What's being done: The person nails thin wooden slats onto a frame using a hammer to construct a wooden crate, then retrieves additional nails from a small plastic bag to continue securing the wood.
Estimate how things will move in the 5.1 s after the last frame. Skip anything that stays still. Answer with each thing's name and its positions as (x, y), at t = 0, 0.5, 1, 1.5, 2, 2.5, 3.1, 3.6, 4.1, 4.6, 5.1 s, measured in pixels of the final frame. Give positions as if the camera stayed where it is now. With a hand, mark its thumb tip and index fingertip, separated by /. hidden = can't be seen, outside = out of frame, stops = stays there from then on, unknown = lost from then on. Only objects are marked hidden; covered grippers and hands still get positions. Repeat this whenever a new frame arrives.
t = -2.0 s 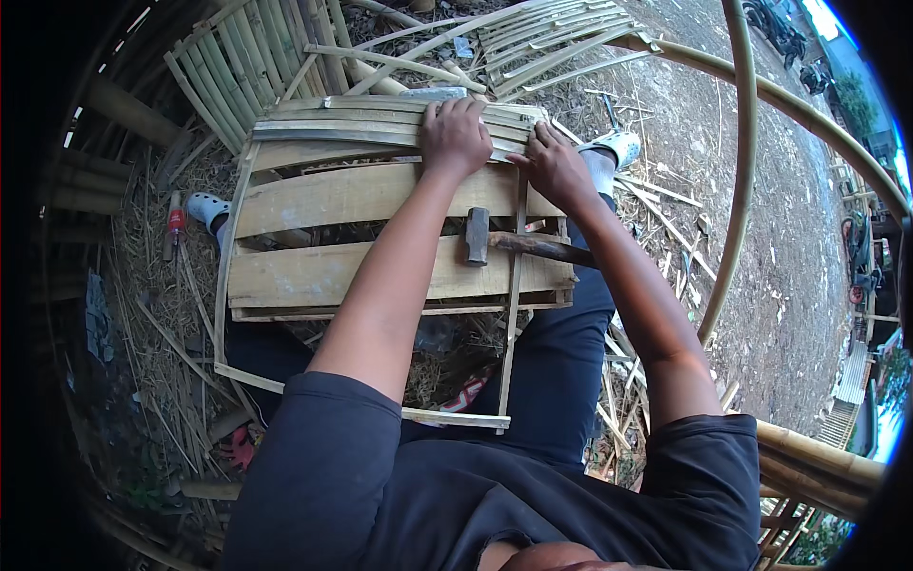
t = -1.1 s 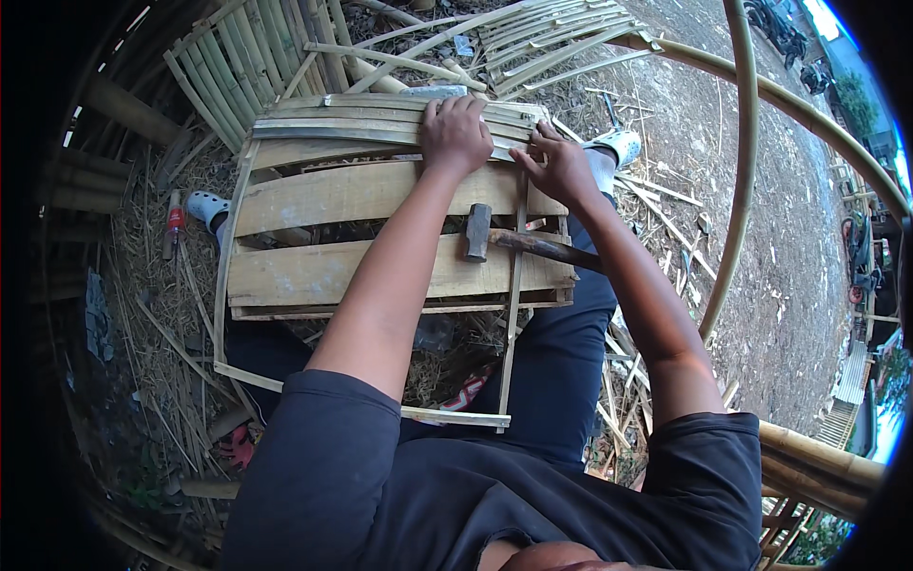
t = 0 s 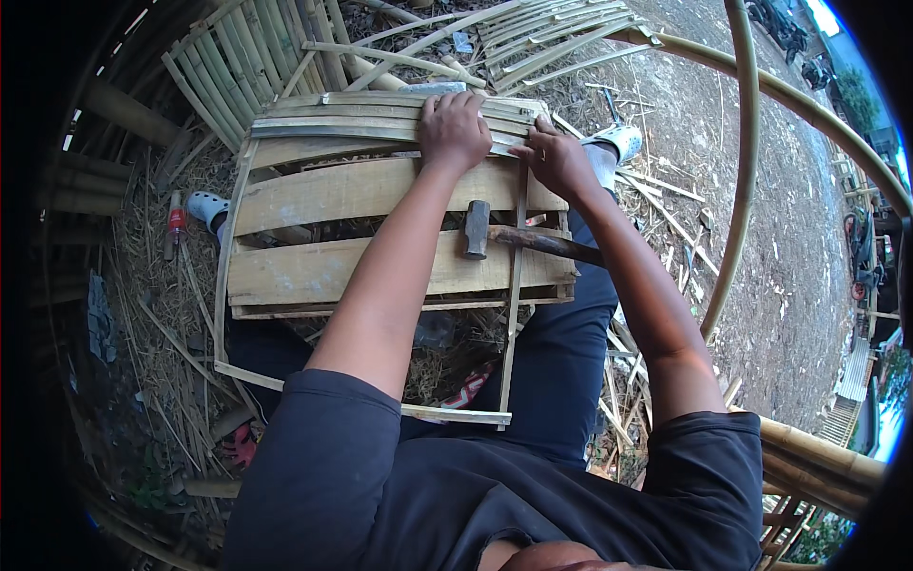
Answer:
hammer with wooden handle: (516, 237) (516, 237) (516, 237) (533, 220) (559, 179) (591, 163) (569, 172) (586, 152) (548, 167) (570, 78) (563, 48)
right hand: (511, 152)/(533, 148) (509, 149)/(530, 148) (517, 170)/(545, 148) (550, 258)/(566, 271) (570, 220)/(579, 235) (590, 208)/(602, 227) (585, 209)/(606, 223) (599, 189)/(617, 202) (579, 207)/(610, 211) (598, 124)/(615, 169) (594, 88)/(633, 138)

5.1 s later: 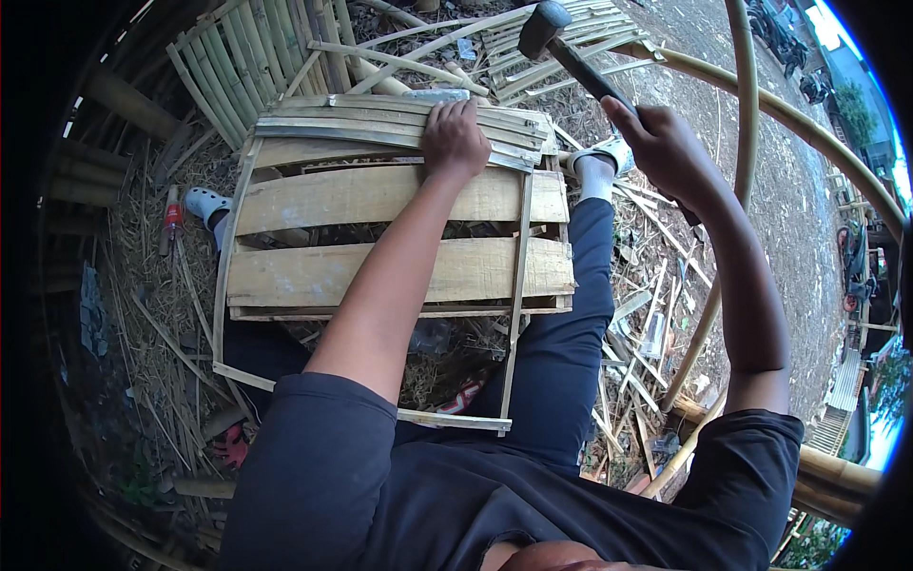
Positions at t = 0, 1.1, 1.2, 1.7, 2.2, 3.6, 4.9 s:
hammer with wooden handle: (573, 64) (546, 164) (554, 183) (534, 253) stops
right hand: (602, 106)/(636, 155) (577, 188)/(612, 202) (593, 209)/(627, 221) (569, 277)/(589, 265) (510, 183)/(513, 153) (511, 152)/(538, 168) (535, 183)/(536, 169)

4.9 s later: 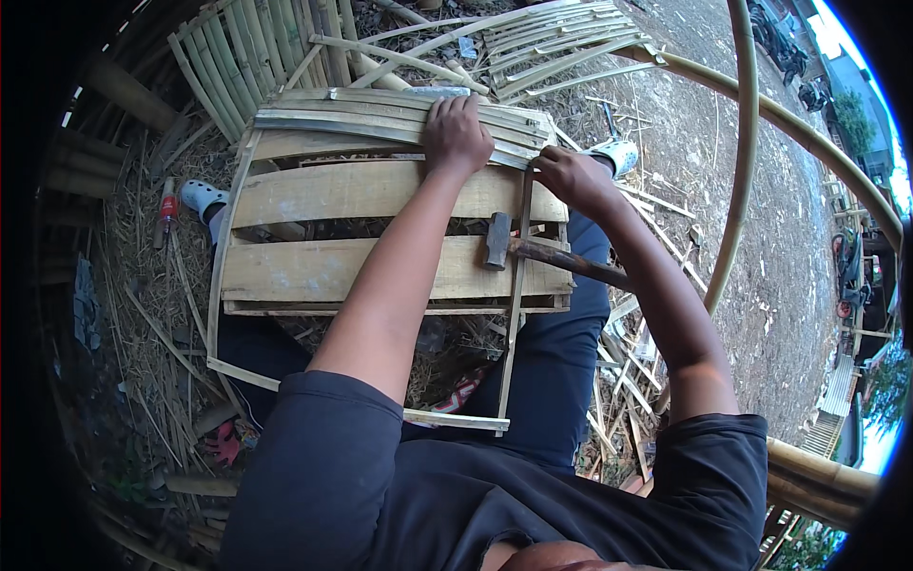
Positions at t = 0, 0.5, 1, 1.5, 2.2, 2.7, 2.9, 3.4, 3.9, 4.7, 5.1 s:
hammer with wooden handle: (536, 251) (536, 251) (536, 251) (536, 251) (536, 251) (543, 230) (559, 163) (552, 148) (539, 115) (575, 179) (588, 214)
right hand: (536, 182)/(537, 168) (529, 178)/(531, 169) (535, 169)/(536, 163) (527, 165)/(526, 164) (545, 198)/(568, 179) (573, 267)/(587, 272) (593, 206)/(608, 223) (583, 171)/(615, 191) (574, 139)/(616, 164) (600, 224)/(622, 229) (607, 235)/(622, 219)

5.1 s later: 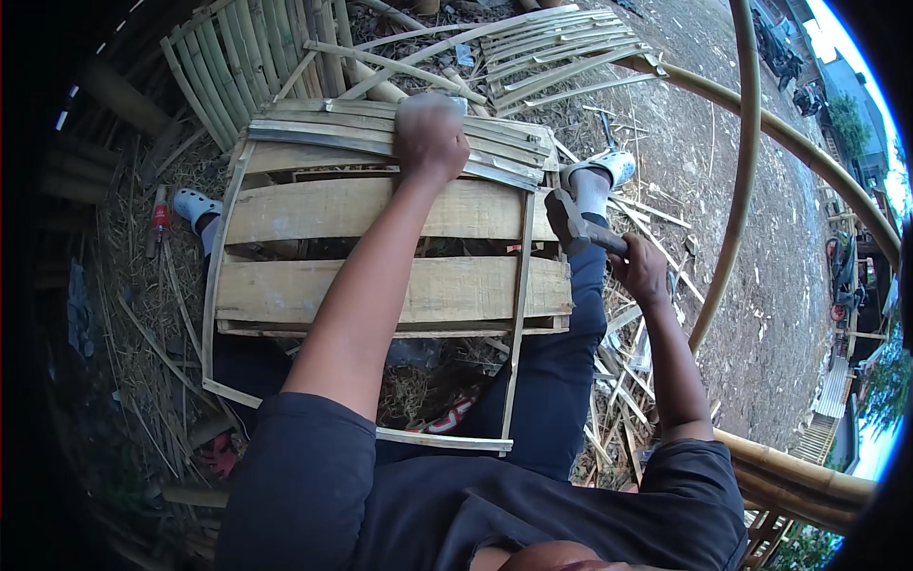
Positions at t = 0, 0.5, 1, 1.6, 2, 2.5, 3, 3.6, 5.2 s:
hammer with wooden handle: (588, 230) (566, 251) (579, 191) (651, 144) (585, 184) (586, 159) (597, 169) (615, 188) (571, 188)
right hand: (606, 252)/(622, 235) (590, 252)/(608, 231) (591, 236)/(596, 262) (641, 208)/(636, 237) (592, 235)/(600, 266) (593, 218)/(605, 249) (599, 224)/(609, 254) (602, 242)/(606, 259) (583, 240)/(601, 251)

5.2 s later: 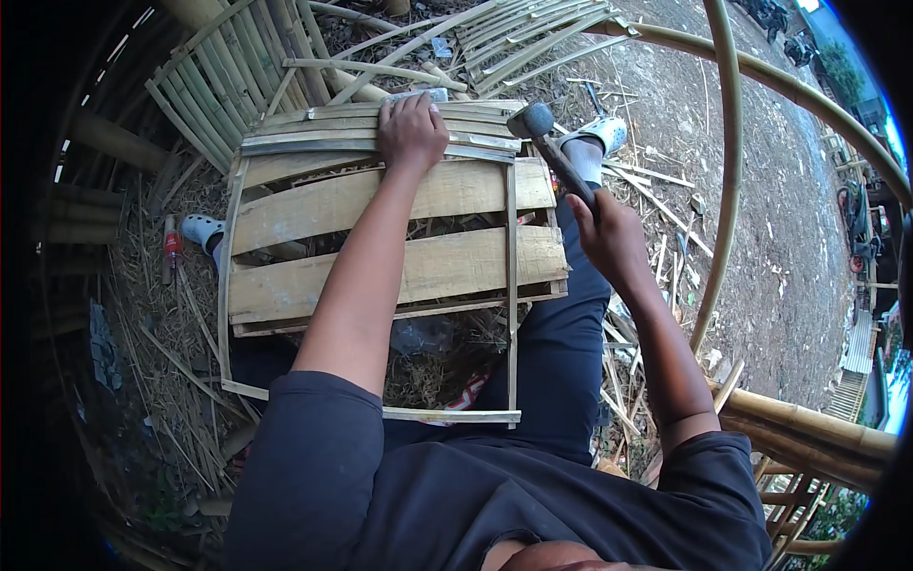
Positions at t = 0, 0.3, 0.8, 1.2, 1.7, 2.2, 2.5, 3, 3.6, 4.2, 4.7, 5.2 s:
hammer with wooden handle: (553, 154) (553, 176) (552, 169) (587, 148) (563, 195) (557, 197) (551, 169) (584, 185) (587, 206) (574, 231) (547, 248) (531, 276)
left hand: (434, 106)/(426, 92) (434, 102)/(429, 85) (434, 105)/(427, 89) (434, 105)/(428, 88) (433, 105)/(428, 89) (433, 105)/(428, 90) (436, 104)/(428, 90) (480, 161)/(482, 139) (471, 153)/(472, 142) (475, 173)/(475, 162) (495, 182)/(488, 149) (510, 208)/(509, 170)
right hand: (571, 203)/(592, 212) (579, 212)/(602, 221) (570, 213)/(591, 221) (607, 183)/(625, 192) (602, 189)/(613, 176) (607, 190)/(610, 176) (587, 204)/(607, 193) (581, 236)/(585, 264) (549, 237)/(556, 252) (549, 229)/(560, 240) (547, 237)/(571, 243) (517, 158)/(532, 155)

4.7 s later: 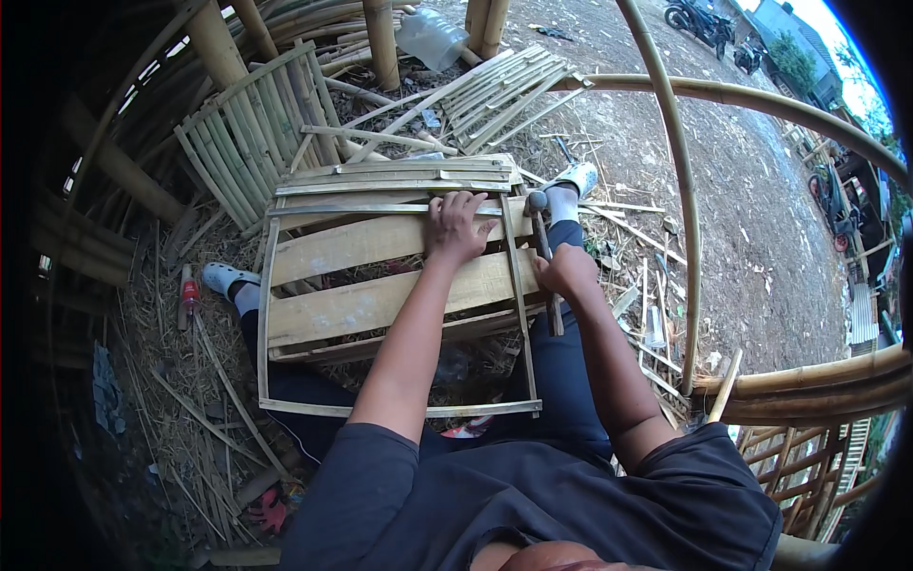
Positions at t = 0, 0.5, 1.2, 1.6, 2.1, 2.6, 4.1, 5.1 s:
small metal nail: hidden hidden hidden hidden hidden hidden (515, 244) (470, 333)
left hand: (491, 223)/(482, 196) (505, 243)/(501, 212) (507, 247)/(509, 217) (500, 247)/(501, 224) (505, 254)/(507, 227) (517, 246)/(505, 211) (414, 277)/(429, 313) (463, 344)/(461, 335)
right hand: (538, 261)/(558, 265) (505, 204)/(517, 200) (499, 199)/(502, 200) (496, 192)/(505, 196) (496, 203)/(505, 201) (503, 199)/(509, 198) (523, 248)/(503, 266) (478, 329)/(478, 336)

